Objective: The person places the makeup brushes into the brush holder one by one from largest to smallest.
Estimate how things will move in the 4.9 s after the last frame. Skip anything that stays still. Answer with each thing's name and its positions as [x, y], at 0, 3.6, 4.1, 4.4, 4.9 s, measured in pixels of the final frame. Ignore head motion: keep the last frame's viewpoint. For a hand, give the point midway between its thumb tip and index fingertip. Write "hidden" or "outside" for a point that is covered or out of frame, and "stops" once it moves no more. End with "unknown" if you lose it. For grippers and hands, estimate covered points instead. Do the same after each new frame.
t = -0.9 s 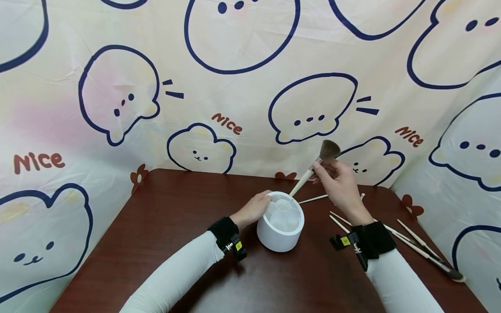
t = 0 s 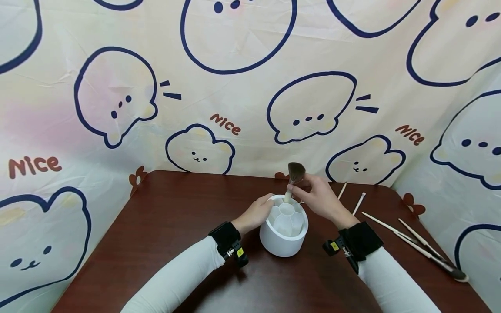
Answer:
large fluffy powder brush: [291, 188] [279, 195] stops
round tan-tipped foundation brush: [435, 260] [428, 243] [371, 191] [343, 171] [312, 172]
right hand: [297, 185] [442, 234] [379, 188] [351, 171] [319, 171]

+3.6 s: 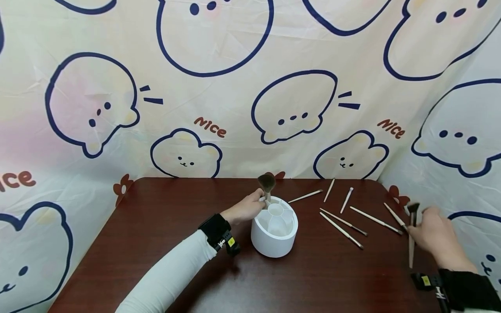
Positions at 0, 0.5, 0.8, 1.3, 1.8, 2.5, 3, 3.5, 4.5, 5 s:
round tan-tipped foundation brush: [412, 233] [353, 186] [325, 168] [295, 170] [283, 185] [278, 195] stops
medium flat dark-bristled brush: [397, 218] [397, 218] [397, 218] [397, 218] [397, 218] [397, 218] [397, 218] [401, 225] [404, 232] [397, 248]
right hand: [425, 224] [362, 182] [334, 167] [304, 169] [292, 186] [285, 196] [297, 193] [378, 207] [419, 243] unknown

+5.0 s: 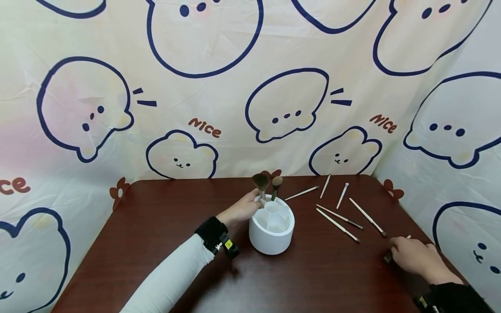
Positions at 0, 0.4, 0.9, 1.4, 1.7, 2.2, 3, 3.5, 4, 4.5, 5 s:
medium flat dark-bristled brush: [391, 241] [385, 255] [375, 247] [337, 186] [304, 171] [286, 186] [281, 196] stops
slim cream brush with small brown tip: [338, 225] [338, 225] [338, 225] [338, 225] [338, 225] [338, 225] [338, 225] [338, 225] [338, 225] [330, 239] [337, 250]

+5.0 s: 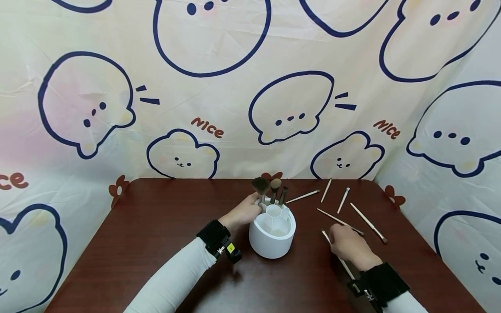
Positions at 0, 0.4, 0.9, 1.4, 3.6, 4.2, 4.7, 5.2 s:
slim cream brush with small brown tip: [339, 256] [322, 219] [298, 189] [288, 204] stops
slim cream brush with rounded brown tip: [369, 223] [369, 223] [369, 223] [369, 223] hidden [327, 200] [294, 204] [290, 205]
right hand: [342, 244] [328, 210] [311, 184] [298, 205] unknown

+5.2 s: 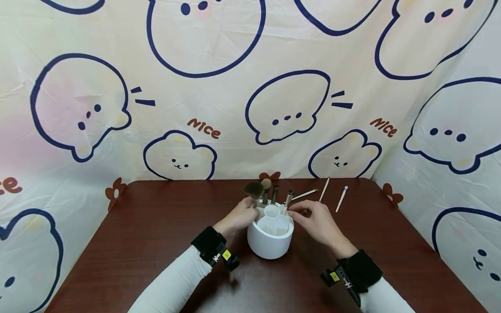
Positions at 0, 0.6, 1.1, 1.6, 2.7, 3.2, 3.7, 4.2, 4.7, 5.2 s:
slim cream brush with dark tip: hidden [295, 226] [308, 249] [325, 228] [298, 211] [298, 207] stops
small cream brush with angled tip: [303, 195] [303, 195] [303, 195] [303, 195] [303, 195] [303, 195] [302, 196] [311, 221] [324, 230] [325, 200]
right hand: [298, 212] [298, 232] [319, 249] [327, 229] [302, 215] [317, 198] [313, 196] [316, 214] [326, 224] [333, 196]

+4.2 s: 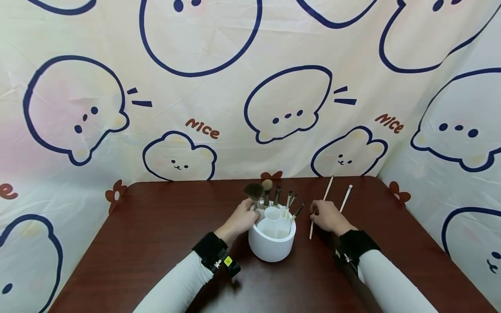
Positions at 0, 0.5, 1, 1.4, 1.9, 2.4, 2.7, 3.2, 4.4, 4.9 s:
small cream brush with angled tip: [313, 223] [327, 232] [327, 202] [304, 210] [299, 221] [298, 227] stops
thin cream brush with tiny tip: [328, 188] [328, 188] [328, 188] [328, 188] [328, 188] [328, 188] [329, 188] [322, 193] [326, 230] [319, 231]
right hand: [319, 214] [329, 226] [335, 198] [314, 211] [306, 225] [344, 203] [336, 191] [327, 204] [329, 223] [325, 223]

